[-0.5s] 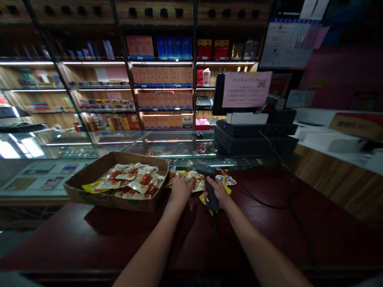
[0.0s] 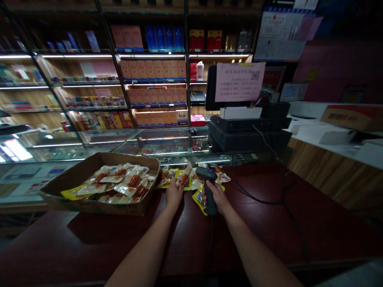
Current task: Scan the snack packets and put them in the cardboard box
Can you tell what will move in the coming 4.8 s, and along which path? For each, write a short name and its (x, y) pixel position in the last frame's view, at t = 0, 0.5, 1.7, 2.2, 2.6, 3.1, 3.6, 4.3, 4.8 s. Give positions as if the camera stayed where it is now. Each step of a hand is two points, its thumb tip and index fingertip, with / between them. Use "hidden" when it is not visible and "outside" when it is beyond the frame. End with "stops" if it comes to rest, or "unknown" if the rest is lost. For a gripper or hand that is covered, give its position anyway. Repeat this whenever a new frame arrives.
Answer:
black handheld barcode scanner: (209, 187) (209, 187) (204, 184) (166, 180) (166, 184) (222, 183) (218, 186) (208, 198) (208, 195)
white drumstick snack packet: (185, 176) (178, 175) (176, 171) (117, 167) (115, 175) stops
yellow snack packet: (202, 199) (202, 199) (202, 199) (202, 199) (202, 199) (205, 199) (198, 192) (179, 175) (179, 175)
left hand: (182, 185)/(180, 181) (176, 180)/(173, 177) (173, 177)/(171, 173) (115, 173)/(114, 172) (118, 173)/(97, 166) (201, 192)/(195, 190) (191, 186)/(186, 189) (175, 177)/(173, 178) (174, 177)/(172, 179)
right hand: (206, 179)/(204, 186) (206, 180)/(205, 187) (201, 178)/(199, 184) (160, 174)/(162, 181) (160, 178)/(161, 183) (222, 175)/(216, 181) (218, 181)/(211, 183) (206, 191)/(202, 196) (206, 188)/(200, 193)

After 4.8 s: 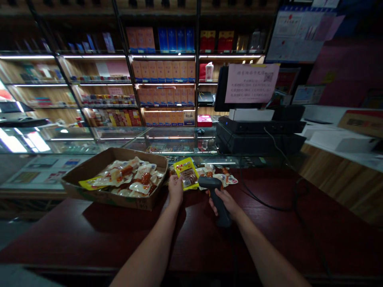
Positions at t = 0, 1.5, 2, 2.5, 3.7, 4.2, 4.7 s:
black handheld barcode scanner: (215, 196) (215, 184) (211, 187) (210, 189) (213, 188) (212, 187) (184, 179)
yellow snack packet: (187, 174) (139, 167) stops
white drumstick snack packet: hidden hidden hidden (182, 173) (183, 175) (183, 175) (150, 160)
right hand: (214, 188)/(207, 193) (213, 176)/(209, 182) (211, 179)/(207, 187) (209, 181)/(204, 186) (209, 180)/(208, 185) (209, 180)/(207, 185) (180, 169)/(179, 175)

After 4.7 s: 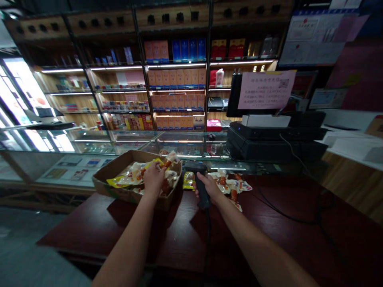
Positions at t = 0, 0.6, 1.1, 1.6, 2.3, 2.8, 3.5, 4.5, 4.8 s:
black handheld barcode scanner: (200, 182) (218, 187) (225, 193) (225, 192) (224, 194) (194, 179) (202, 183) (240, 195) (239, 196)
white drumstick snack packet: (166, 163) (169, 175) (169, 175) (169, 175) (169, 175) hidden hidden hidden hidden
yellow snack packet: (193, 179) (193, 179) (191, 177) (200, 181) (199, 180) (161, 159) hidden (157, 169) (157, 169)
left hand: (165, 167)/(161, 163) (189, 175)/(188, 173) (193, 184)/(187, 175) (201, 186)/(197, 182) (200, 185)/(197, 181) (161, 164)/(154, 157) (171, 166)/(170, 162) (196, 179)/(192, 182) (196, 179)/(192, 182)
right hand: (197, 172)/(195, 178) (216, 179)/(214, 185) (223, 185)/(219, 189) (224, 186)/(219, 190) (222, 186)/(218, 191) (191, 171)/(188, 177) (200, 175)/(196, 180) (239, 187)/(234, 192) (237, 187)/(232, 192)

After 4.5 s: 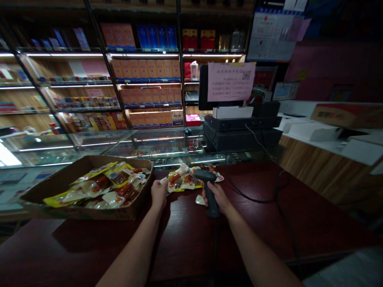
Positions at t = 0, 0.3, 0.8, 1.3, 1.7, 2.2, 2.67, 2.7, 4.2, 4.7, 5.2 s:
black handheld barcode scanner: (209, 189) (208, 189) (209, 189) (188, 184) (153, 183) (187, 184) (211, 186) (211, 186) (207, 185) (171, 183) (173, 185)
white drumstick snack packet: (175, 177) (175, 175) (177, 176) (160, 165) (103, 173) (115, 170) (115, 170) (115, 170) (115, 170) hidden hidden
white drumstick snack packet: hidden hidden hidden hidden (180, 180) (184, 178) (187, 177) (187, 177) (181, 171) (129, 165) (117, 171)
left hand: (167, 178)/(164, 182) (167, 178)/(164, 182) (167, 178)/(165, 182) (148, 170)/(146, 174) (98, 174)/(91, 173) (157, 174)/(157, 172) (191, 183)/(184, 180) (191, 184)/(184, 181) (182, 179)/(177, 174) (133, 170)/(125, 165) (132, 171)/(130, 165)
right hand: (207, 181)/(204, 186) (206, 181)/(203, 186) (206, 181)/(204, 187) (185, 176)/(184, 184) (148, 175)/(147, 181) (183, 177)/(182, 182) (210, 178)/(207, 183) (210, 178)/(206, 183) (206, 179)/(203, 186) (167, 173)/(165, 179) (167, 176)/(166, 181)

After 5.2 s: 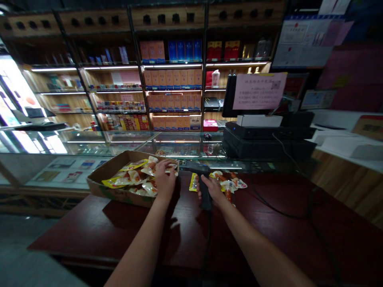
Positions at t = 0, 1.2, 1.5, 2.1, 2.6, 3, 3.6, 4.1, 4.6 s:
black handheld barcode scanner: (203, 183) (218, 195) (218, 195) (217, 189) (193, 177) (196, 182) (245, 193) (241, 193) (241, 194)
yellow snack packet: (194, 183) (197, 173) (197, 173) (192, 168) (139, 162) (135, 164) stops
white drumstick snack packet: (228, 195) (228, 195) (228, 195) (228, 195) (228, 195) (228, 195) (231, 198) (208, 178) (197, 172)
left hand: (169, 166)/(167, 162) (198, 179)/(198, 176) (199, 181)/(198, 177) (192, 176)/(192, 171) (145, 161)/(143, 163) (164, 163)/(161, 161) (230, 204)/(223, 199) (202, 180)/(200, 179) unknown
right hand: (199, 174)/(196, 179) (216, 187)/(212, 193) (216, 187)/(212, 193) (215, 181)/(211, 186) (190, 169)/(187, 175) (194, 174)/(190, 179) (245, 185)/(241, 193) (240, 186)/(236, 191) (239, 187)/(234, 191)

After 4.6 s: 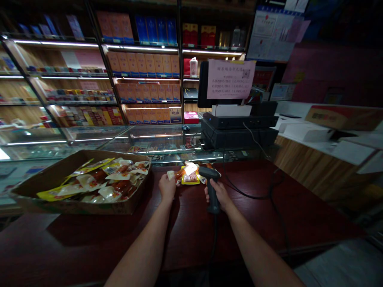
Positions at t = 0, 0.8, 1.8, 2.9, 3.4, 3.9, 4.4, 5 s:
black handheld barcode scanner: (212, 185) (176, 177) (207, 182) (203, 188) (199, 186) (154, 173) (166, 176) (215, 175)
white drumstick snack packet: (168, 168) (144, 159) (125, 168) (125, 168) (125, 168) hidden hidden hidden
yellow snack packet: (191, 179) (191, 179) (190, 176) (186, 166) (181, 162) (111, 153) (99, 158) (99, 158)
white snack packet with red corner: (213, 172) (213, 172) (213, 172) (213, 172) (213, 172) (213, 172) (213, 172) (205, 176)
right hand: (210, 178)/(206, 183) (172, 170)/(170, 175) (205, 174)/(203, 179) (201, 181)/(197, 186) (197, 178)/(192, 183) (150, 164)/(148, 172) (162, 167)/(160, 172) (209, 166)/(211, 169)

